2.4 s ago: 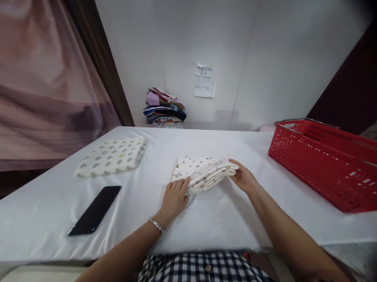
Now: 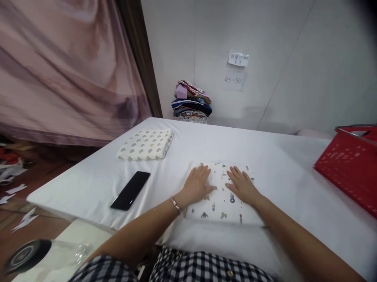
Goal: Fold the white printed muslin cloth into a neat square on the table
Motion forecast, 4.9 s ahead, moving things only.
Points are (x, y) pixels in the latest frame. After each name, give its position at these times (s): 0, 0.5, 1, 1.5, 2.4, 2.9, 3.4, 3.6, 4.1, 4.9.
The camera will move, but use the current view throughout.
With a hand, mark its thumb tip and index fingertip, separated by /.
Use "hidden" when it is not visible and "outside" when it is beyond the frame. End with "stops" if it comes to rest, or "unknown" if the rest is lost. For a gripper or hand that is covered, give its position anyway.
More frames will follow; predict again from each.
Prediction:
white printed muslin cloth: (223, 193) (221, 192) (222, 192) (222, 191) (220, 191) (222, 190) (222, 190) (222, 190) (223, 189) (221, 171)
left hand: (213, 184)/(209, 169) (195, 182)/(193, 176) (196, 201)/(188, 205) (196, 188)/(189, 196) (197, 177)/(191, 175) (208, 180)/(203, 169) (199, 165)/(193, 161) (200, 165)/(194, 163) (203, 163)/(199, 162) (191, 183)/(200, 177)
right hand: (227, 183)/(227, 171) (237, 189)/(237, 178) (228, 199)/(225, 187) (229, 201)/(225, 191) (229, 200)/(224, 190) (236, 184)/(234, 173) unknown

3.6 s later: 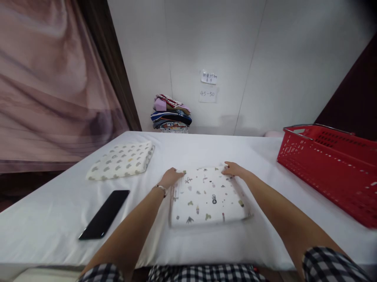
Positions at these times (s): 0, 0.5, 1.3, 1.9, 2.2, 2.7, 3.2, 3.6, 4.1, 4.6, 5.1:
white printed muslin cloth: (207, 195) (208, 194) (204, 177) (203, 177) (203, 178) (203, 178) (203, 180) (202, 181) (203, 181) stops
left hand: (183, 174)/(178, 173) (186, 172)/(183, 171) (176, 193)/(184, 186) (190, 194)/(191, 189) (191, 191)/(192, 192) (188, 199)/(189, 198) (202, 197)/(200, 185) (205, 208)/(201, 187) (198, 177)/(192, 169) (197, 179)/(192, 170) (193, 179)/(191, 171)
right hand: (222, 173)/(223, 163) (223, 167)/(226, 160) (236, 185)/(231, 180) (225, 191)/(219, 185) (219, 187)/(214, 187) (221, 195)/(216, 193) (219, 195)/(216, 198) (204, 174)/(203, 167) (202, 180)/(203, 172) (214, 172)/(215, 166) (193, 180)/(196, 172)

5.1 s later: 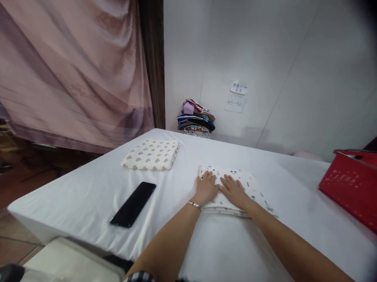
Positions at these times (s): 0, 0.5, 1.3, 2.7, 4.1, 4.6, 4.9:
left hand: (219, 185)/(216, 177) (225, 184)/(225, 175) (223, 196)/(216, 183) (224, 199)/(224, 197) (212, 186)/(205, 173) (210, 187)/(204, 173) (220, 193)/(218, 183)
right hand: (219, 187)/(221, 179) (220, 198)/(218, 186) (241, 178)/(243, 170) (214, 171)/(214, 164) (270, 194)/(262, 193) (266, 201)/(266, 193) (272, 200)/(268, 192)

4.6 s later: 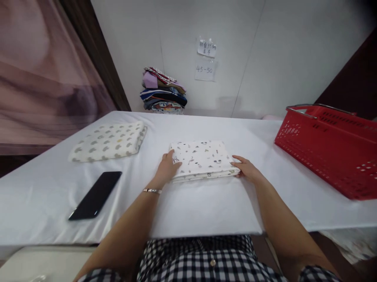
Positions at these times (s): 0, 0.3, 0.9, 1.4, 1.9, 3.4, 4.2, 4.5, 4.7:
left hand: (180, 162)/(173, 151) (187, 166)/(186, 157) (192, 175)/(193, 176) (190, 178)/(192, 176) (192, 180)/(193, 175) (208, 174)/(208, 177) (199, 173)/(207, 168) (189, 172)/(198, 166) (184, 177)/(195, 172)
right hand: (230, 163)/(232, 157) (233, 161)/(231, 155) (220, 174)/(216, 175) (220, 174)/(215, 173) (218, 177)/(214, 174) (219, 170)/(215, 168) (219, 170)/(214, 166) (220, 170)/(215, 166) (218, 174)/(214, 173)

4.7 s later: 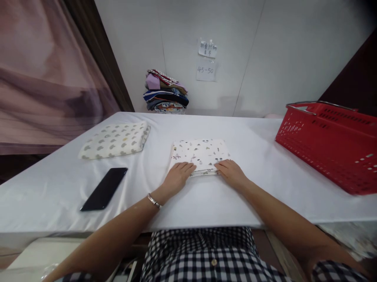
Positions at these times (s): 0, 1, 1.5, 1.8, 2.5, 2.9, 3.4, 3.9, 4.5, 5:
left hand: (186, 173)/(197, 168) (191, 173)/(194, 165) (188, 173)/(194, 169) (186, 171)/(193, 167) (179, 175)/(188, 167) (178, 177)/(188, 169) (193, 163)/(191, 157) (192, 160)/(188, 152) (191, 147)/(184, 141) (179, 153)/(171, 149)
right hand: (219, 170)/(215, 169) (221, 170)/(216, 164) (222, 169)/(216, 167) (221, 167)/(216, 165) (229, 171)/(219, 165) (217, 173)/(211, 159) (199, 180)/(193, 165) (210, 149)/(211, 143) (212, 151)/(213, 145) (224, 151)/(226, 146)

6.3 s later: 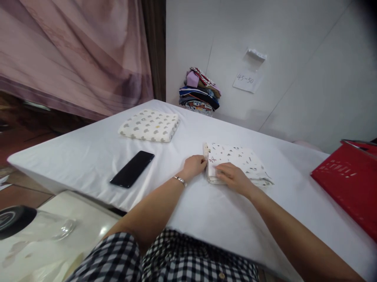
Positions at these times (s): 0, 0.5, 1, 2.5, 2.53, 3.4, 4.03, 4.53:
left hand: (206, 162)/(205, 165) (217, 170)/(211, 172) (217, 171)/(211, 172) (225, 179)/(220, 179) (226, 181)/(220, 179) (225, 183)/(221, 181) (227, 183)/(222, 183) (221, 172)/(222, 172)
right hand: (219, 174)/(214, 170) (224, 178)/(218, 176) (273, 181)/(269, 176) (261, 184)/(256, 178) (261, 184)/(256, 178) (233, 156)/(230, 151) (209, 155)/(209, 148) (250, 156)/(254, 154)

